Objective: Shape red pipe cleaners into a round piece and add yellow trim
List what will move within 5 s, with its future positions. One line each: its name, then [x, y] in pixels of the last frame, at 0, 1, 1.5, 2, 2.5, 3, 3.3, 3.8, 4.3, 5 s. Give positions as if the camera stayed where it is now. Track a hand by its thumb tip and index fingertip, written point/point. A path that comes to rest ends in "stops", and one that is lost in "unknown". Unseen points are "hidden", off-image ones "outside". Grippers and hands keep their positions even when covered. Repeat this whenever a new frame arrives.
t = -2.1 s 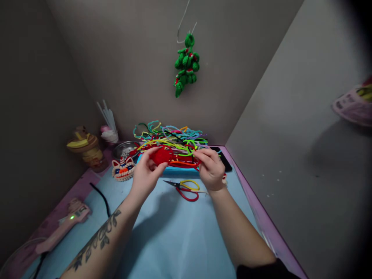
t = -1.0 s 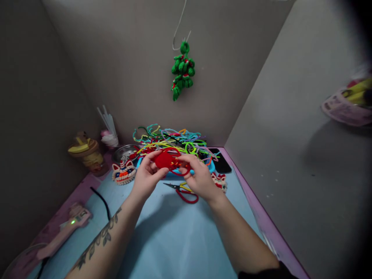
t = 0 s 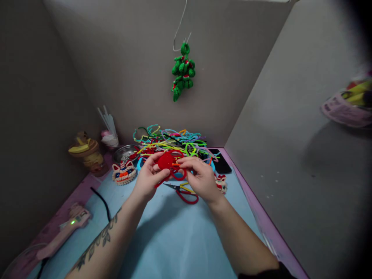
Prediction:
red woven pipe cleaner piece: [167, 161] [152, 156] [165, 161] [167, 162] [170, 163] [168, 163] [164, 160] [157, 157] [166, 162] [167, 163]
left hand: [171, 170]/[164, 155] [158, 160]/[147, 152] [171, 167]/[159, 156] [170, 165]/[163, 156] [175, 171]/[165, 157] [174, 171]/[165, 157] [168, 165]/[158, 153] [162, 162]/[151, 151] [172, 169]/[162, 154] [170, 167]/[162, 157]
right hand: [183, 169]/[179, 169] [171, 205]/[171, 208] [179, 167]/[174, 165] [178, 167]/[175, 164] [180, 166]/[177, 166] [177, 167]/[175, 168] [179, 173]/[174, 164] [167, 187]/[162, 190] [176, 168]/[174, 167] [175, 170]/[173, 172]

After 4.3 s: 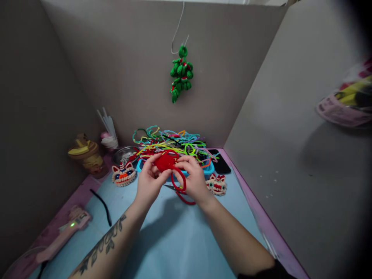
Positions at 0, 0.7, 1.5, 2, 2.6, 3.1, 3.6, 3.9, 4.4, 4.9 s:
left hand: [171, 170]/[161, 155] [169, 168]/[162, 158] [171, 170]/[163, 159] [171, 169]/[166, 159] [173, 170]/[161, 157] [172, 169]/[161, 160] [170, 167]/[159, 157] [169, 167]/[157, 155] [174, 171]/[162, 159] [165, 164]/[159, 153]
right hand: [175, 169]/[173, 168] [174, 170]/[172, 173] [172, 172]/[174, 174] [175, 170]/[178, 176] [176, 167]/[176, 172] [176, 169]/[174, 170] [175, 173]/[171, 175] [172, 177]/[168, 179] [178, 165]/[180, 169] [173, 170]/[175, 170]

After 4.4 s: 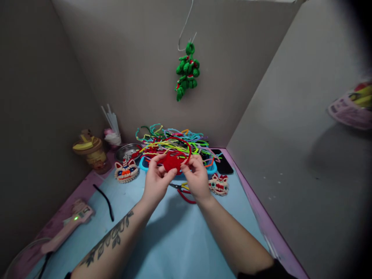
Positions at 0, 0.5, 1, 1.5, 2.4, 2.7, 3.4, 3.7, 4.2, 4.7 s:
left hand: [178, 169]/[166, 157] [169, 162]/[162, 151] [173, 167]/[161, 150] [170, 167]/[162, 151] [169, 168]/[167, 170] [164, 163]/[165, 157] [176, 177]/[178, 161] [176, 176]/[180, 165] [173, 166]/[170, 162] [175, 171]/[173, 171]
right hand: [182, 163]/[183, 168] [177, 167]/[178, 168] [177, 165]/[179, 166] [178, 165]/[181, 168] [178, 167]/[180, 169] [182, 163]/[181, 165] [176, 170]/[178, 172] [174, 172]/[177, 174] [182, 162]/[183, 162] [176, 169]/[174, 165]

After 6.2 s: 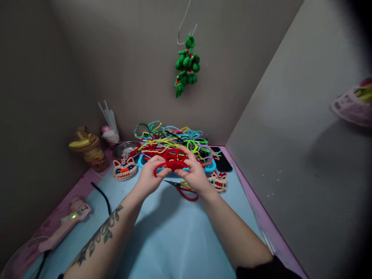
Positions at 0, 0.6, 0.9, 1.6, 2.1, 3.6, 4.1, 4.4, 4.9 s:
red woven pipe cleaner piece: [174, 160] [174, 161] [181, 165] [166, 166] [174, 169] [176, 171] [188, 171] [185, 172] [176, 175]
left hand: [170, 169]/[168, 171] [172, 168]/[170, 173] [161, 156]/[166, 152] [156, 165]/[155, 148] [170, 174]/[173, 157] [168, 172]/[173, 163] [180, 176]/[184, 158] [178, 177]/[181, 160] [169, 171]/[174, 162]
right hand: [174, 170]/[172, 163] [173, 169]/[173, 165] [182, 170]/[179, 166] [170, 175]/[179, 152] [179, 170]/[174, 163] [182, 168]/[177, 166] [186, 161]/[185, 161] [185, 165]/[184, 161] [181, 168]/[175, 165]

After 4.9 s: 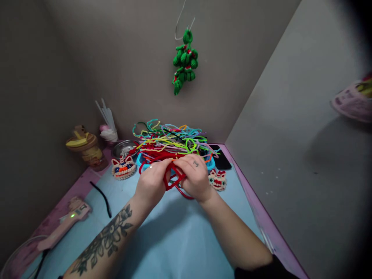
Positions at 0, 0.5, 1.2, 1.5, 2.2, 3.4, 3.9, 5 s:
red woven pipe cleaner piece: [174, 174] [173, 175] [172, 175] [173, 175] [172, 173] [180, 166] [175, 173] [174, 168]
left hand: [167, 169]/[172, 161] [169, 170]/[169, 168] [165, 170]/[169, 169] [166, 172]/[170, 167] [164, 168]/[166, 165] [168, 172]/[171, 160] [160, 169]/[166, 169] [160, 171]/[172, 168]
right hand: [179, 167]/[173, 164] [178, 171]/[173, 166] [176, 171]/[168, 166] [177, 169]/[171, 166] [177, 169]/[174, 160] [184, 162]/[181, 158] [179, 170]/[175, 165] [174, 173]/[170, 169]

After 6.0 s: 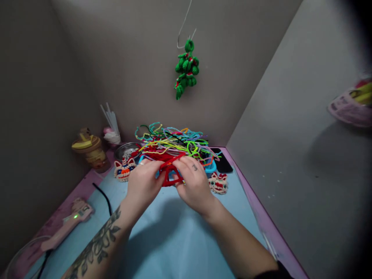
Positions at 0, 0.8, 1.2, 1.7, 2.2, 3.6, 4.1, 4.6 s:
red woven pipe cleaner piece: [170, 171] [173, 170] [174, 172] [175, 175] [178, 174] [168, 172] [176, 174] [180, 175]
left hand: [164, 169]/[166, 168] [169, 170]/[171, 165] [168, 170]/[169, 166] [171, 176]/[174, 171] [171, 177]/[176, 167] [160, 167]/[165, 165] [168, 171]/[171, 169] [172, 175]/[177, 171]
right hand: [179, 176]/[170, 163] [182, 169]/[178, 163] [181, 171]/[175, 166] [181, 171]/[177, 164] [182, 169]/[180, 166] [177, 179]/[169, 166] [184, 170]/[175, 165] [186, 168]/[178, 166]

